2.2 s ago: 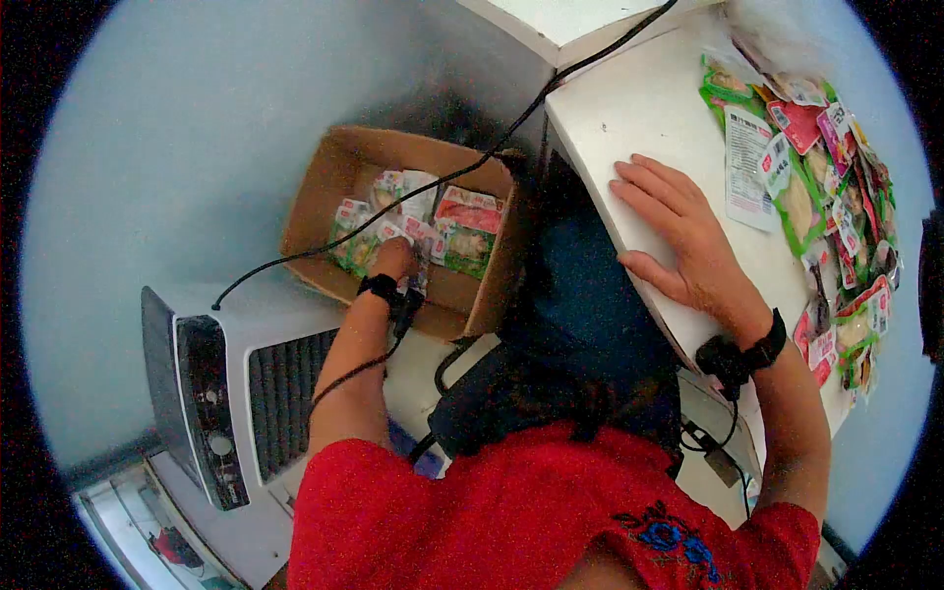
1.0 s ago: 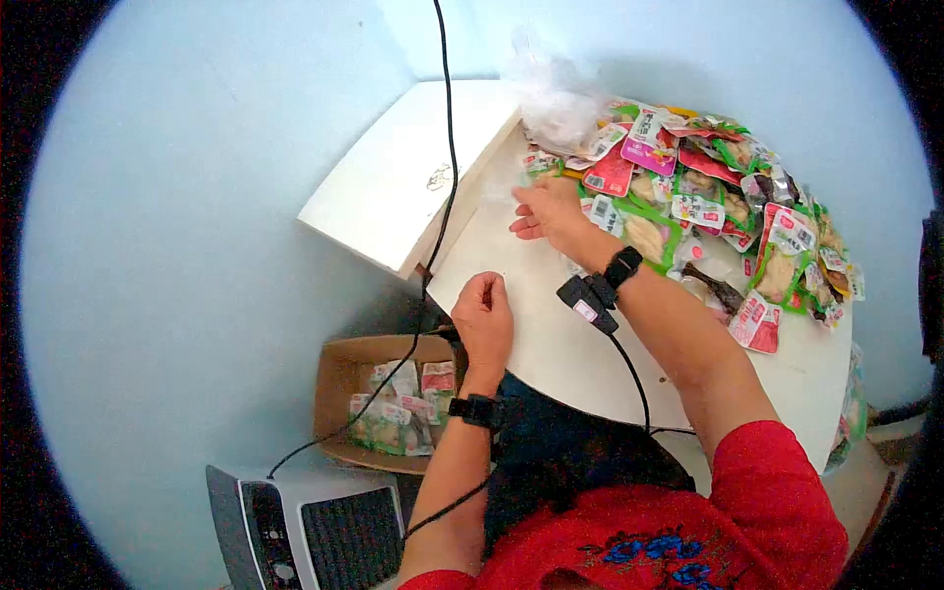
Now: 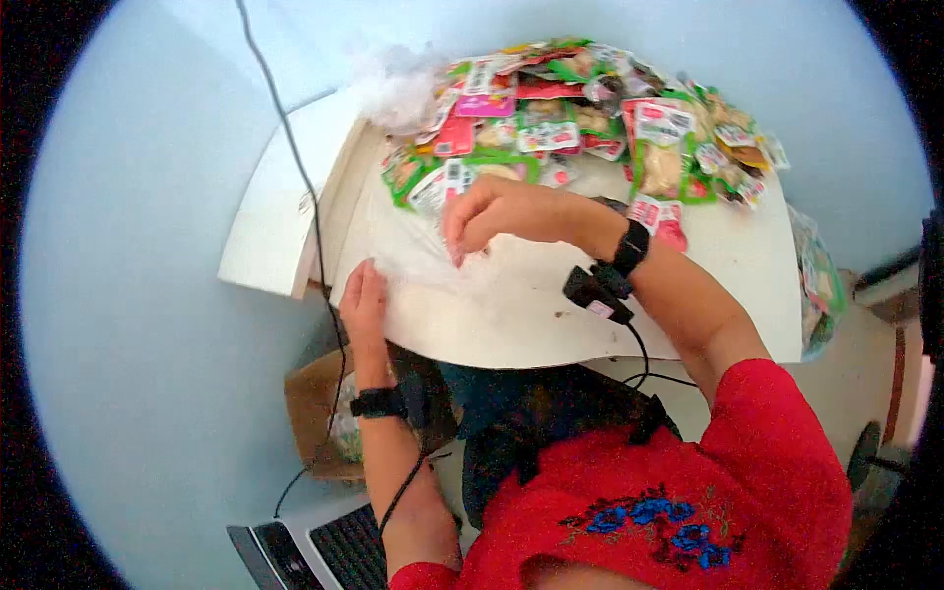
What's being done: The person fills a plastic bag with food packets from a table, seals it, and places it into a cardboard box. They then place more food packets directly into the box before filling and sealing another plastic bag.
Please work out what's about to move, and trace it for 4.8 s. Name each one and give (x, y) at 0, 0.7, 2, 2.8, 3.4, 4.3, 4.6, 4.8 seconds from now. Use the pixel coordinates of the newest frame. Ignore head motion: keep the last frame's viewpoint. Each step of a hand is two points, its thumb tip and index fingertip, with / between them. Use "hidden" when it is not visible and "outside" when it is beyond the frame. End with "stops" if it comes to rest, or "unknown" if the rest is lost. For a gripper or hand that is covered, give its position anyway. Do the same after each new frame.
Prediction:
clear zip plastic bag: (420, 254) (449, 274) (409, 282) (320, 297) (395, 280) (401, 281) (395, 300) (395, 298)
left hand: (371, 269)/(375, 261) (378, 292)/(380, 276) (338, 316)/(349, 310) (279, 373)/(240, 335) (466, 310)/(452, 249) (475, 304)/(454, 274) (471, 312)/(462, 303) (473, 306)/(464, 295)
right hand: (466, 247)/(460, 258) (474, 206)/(460, 214) (458, 177)/(459, 197) (455, 162)/(456, 175) (453, 159)/(455, 165) (502, 286)/(466, 276) (495, 280)/(444, 256) (493, 284)/(442, 262)

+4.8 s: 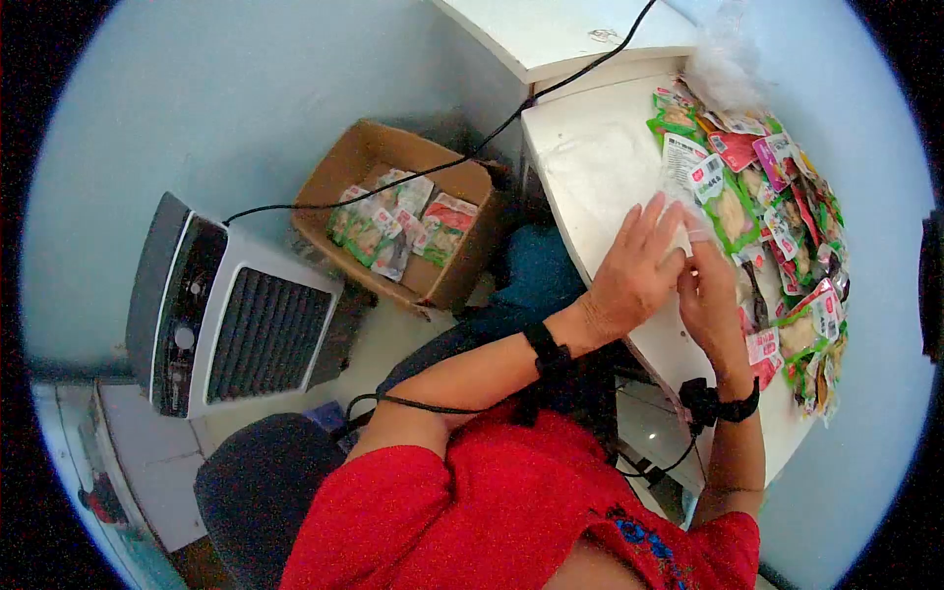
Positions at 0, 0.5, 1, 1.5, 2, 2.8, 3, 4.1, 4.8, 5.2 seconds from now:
clear zip plastic bag: (617, 184) (650, 199) (686, 213) (684, 211) (681, 210) (678, 203) (679, 204) (660, 201) (678, 204) (678, 198)
red and white snack packet: (764, 363) (764, 363) (764, 363) (760, 348) (783, 388) (764, 353) (797, 368) (735, 304) (676, 222) (671, 211)
left hand: (671, 267)/(675, 253) (677, 264)/(695, 225) (667, 251)/(704, 227) (665, 249)/(701, 221) (661, 250)/(697, 218) (665, 248)/(696, 216) (664, 250)/(697, 217) (668, 274)/(709, 229) (677, 279)/(720, 244) (675, 273)/(715, 232)
right hand: (685, 268)/(686, 214) (662, 304)/(661, 286) (777, 377)/(794, 368) (757, 376)/(780, 360) (781, 416)/(793, 404) (769, 367)/(781, 354) (800, 392)/(810, 382) (740, 337)/(757, 304) (700, 269)/(717, 246) (693, 259)/(733, 253)

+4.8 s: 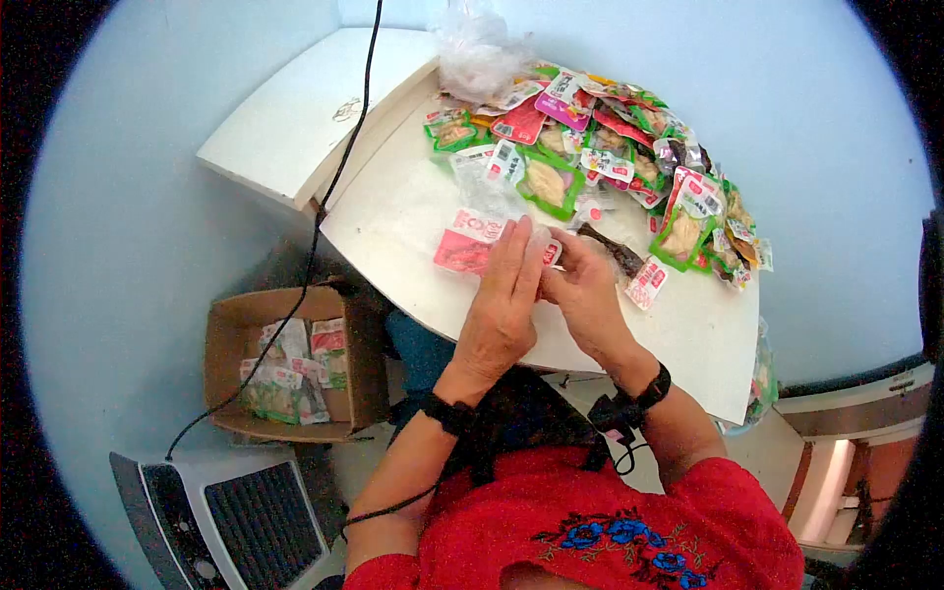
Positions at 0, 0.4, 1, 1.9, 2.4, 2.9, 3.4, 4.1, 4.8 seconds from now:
clear zip plastic bag: (479, 229) (476, 224) (453, 233) (466, 239) (470, 238) (468, 237) (460, 235) (450, 231) (459, 229)
red and white snack packet: (487, 246) (479, 240) (446, 244) (420, 253) stops
clear packet with dark duck leg: (619, 257) (619, 257) (619, 257) (619, 257) (620, 253) (619, 295) (613, 296) (496, 240) (449, 218)
left hand: (523, 289)/(538, 237) (518, 286)/(526, 230) (518, 293)/(522, 234) (515, 288)/(508, 224) (502, 297)/(534, 237) (511, 296)/(547, 252) (504, 297)/(533, 242) (515, 288)/(534, 238) (515, 295)/(538, 240)
right hand: (539, 266)/(546, 230) (527, 261)/(563, 226) (502, 260)/(496, 257) (473, 270)/(465, 252) (622, 269)/(637, 243) (641, 322)/(646, 289) (653, 301)/(644, 288) (560, 247)/(539, 234) (496, 240)/(495, 229)

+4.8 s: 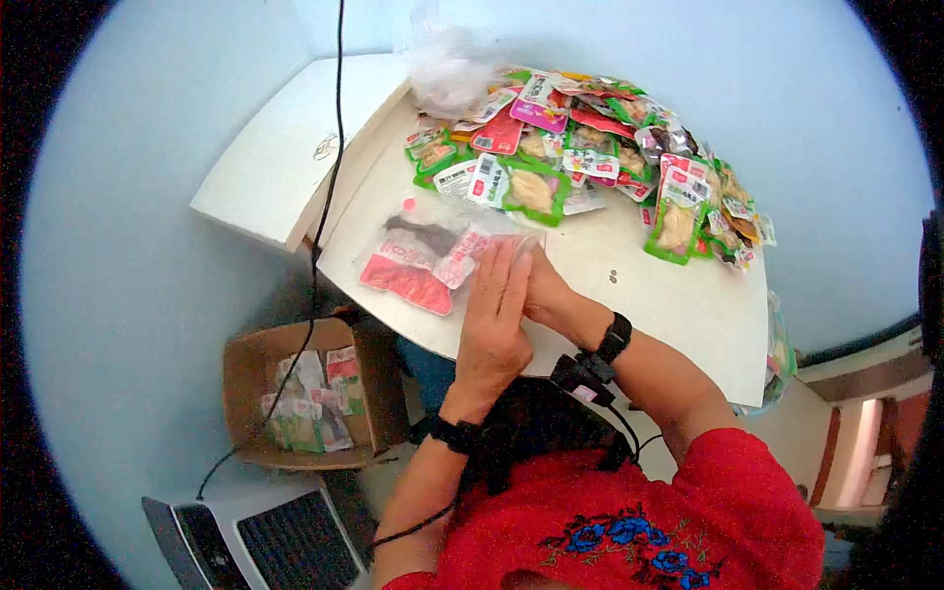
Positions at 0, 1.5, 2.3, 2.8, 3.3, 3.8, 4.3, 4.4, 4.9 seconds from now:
clear zip plastic bag: (445, 254) (460, 253) (459, 260) (449, 260) (442, 258) (439, 253) (456, 254) (467, 253) (468, 257)
small green-edged snack packet: (592, 152) (597, 149) (612, 275) (574, 298) (466, 243) (432, 217) stops
left hand: (510, 310)/(524, 254) (502, 314)/(521, 254) (504, 313)/(521, 254) (511, 308)/(522, 252) (512, 304)/(520, 255) (511, 304)/(509, 250) stops
right hand: (485, 258)/(482, 247) (585, 165)/(592, 154) (639, 280)/(632, 273) (595, 305)/(576, 277) (508, 254)/(486, 247) (477, 237)/(464, 225) (474, 230)/(457, 231) (490, 248)/(474, 245) (673, 212)/(683, 176)

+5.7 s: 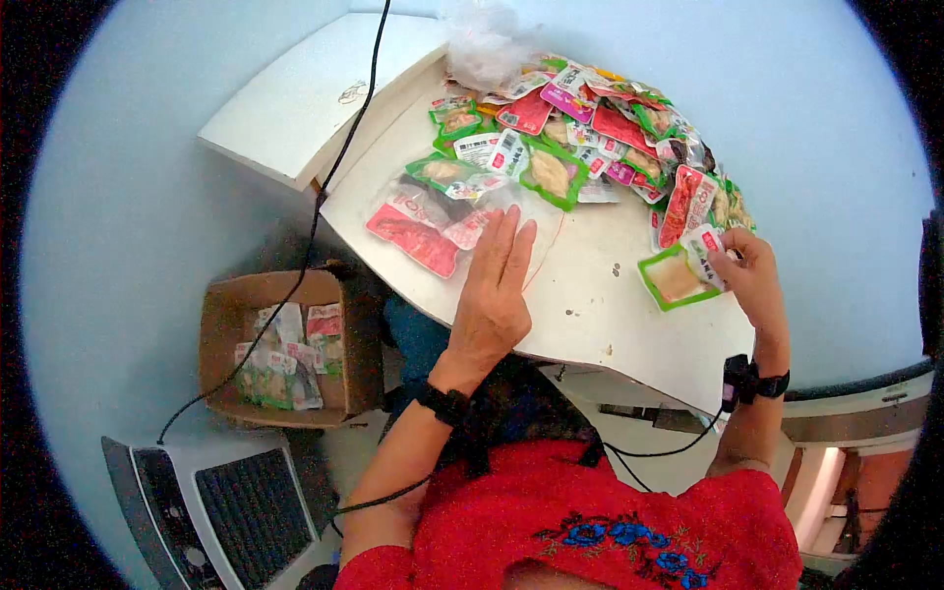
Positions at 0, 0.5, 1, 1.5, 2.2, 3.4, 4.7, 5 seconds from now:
clear zip plastic bag: (460, 218) (461, 218) (459, 220) (453, 223) (451, 218) (443, 222) (467, 241) (463, 242)
large green-edged snack packet: (684, 271) (582, 280) (505, 252) (449, 236) (430, 227) (407, 219) (415, 215) (415, 215)
left hand: (508, 280)/(526, 225) (521, 279)/(534, 221) (520, 281)/(526, 216) (519, 291)/(530, 233) (516, 304)/(533, 239) (504, 314)/(519, 248) (484, 330)/(465, 280) (490, 332)/(450, 278)
right hand: (712, 249)/(712, 260) (622, 273)/(609, 254) (551, 258)/(530, 241) (505, 245)/(485, 245) (497, 247)/(473, 242) (494, 251)/(473, 242) (542, 291)/(534, 287) (518, 289)/(485, 242)

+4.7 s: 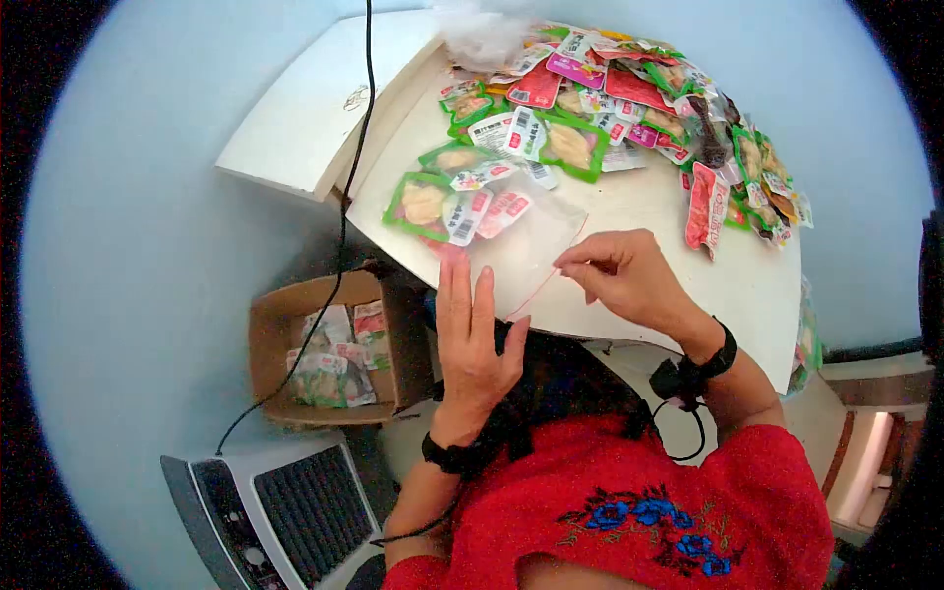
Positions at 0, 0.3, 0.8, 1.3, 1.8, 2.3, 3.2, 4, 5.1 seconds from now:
clear zip plastic bag: (487, 229) (483, 230) (480, 227) (476, 224) (486, 221) (485, 202) (566, 165) (599, 167) (602, 169)
red and white snack packet: (443, 248) (443, 248) (443, 248) (443, 248) hidden hidden (616, 200) (652, 201) (648, 205)
clear packet with dark duck leg: (496, 211) (496, 211) (496, 211) (496, 211) (496, 211) (491, 217) (573, 201) (589, 200) (589, 200)
small green-edged snack packet: (465, 164) (465, 164) (465, 164) (465, 164) (465, 164) (472, 169) (574, 216) (580, 216) (587, 219)
large green-edged snack packet: (437, 208) (437, 208) (437, 208) (437, 208) (437, 208) (434, 208) (508, 222) (521, 212) (526, 205)
left hand: (516, 316)/(488, 269) (521, 317)/(473, 269) (433, 265)/(402, 244) (443, 268)/(408, 241) (512, 317)/(499, 269) (449, 274)/(453, 242) (363, 161)/(394, 160) (541, 123)/(524, 117) (548, 101)/(529, 99)
right hand: (570, 271)/(561, 268) (546, 270)/(506, 227) (506, 243)/(492, 192) (503, 258)/(478, 220) (612, 229)/(597, 195) (578, 189)/(585, 180) (617, 75)/(607, 89) (610, 101)/(599, 99) (622, 94)/(602, 95)

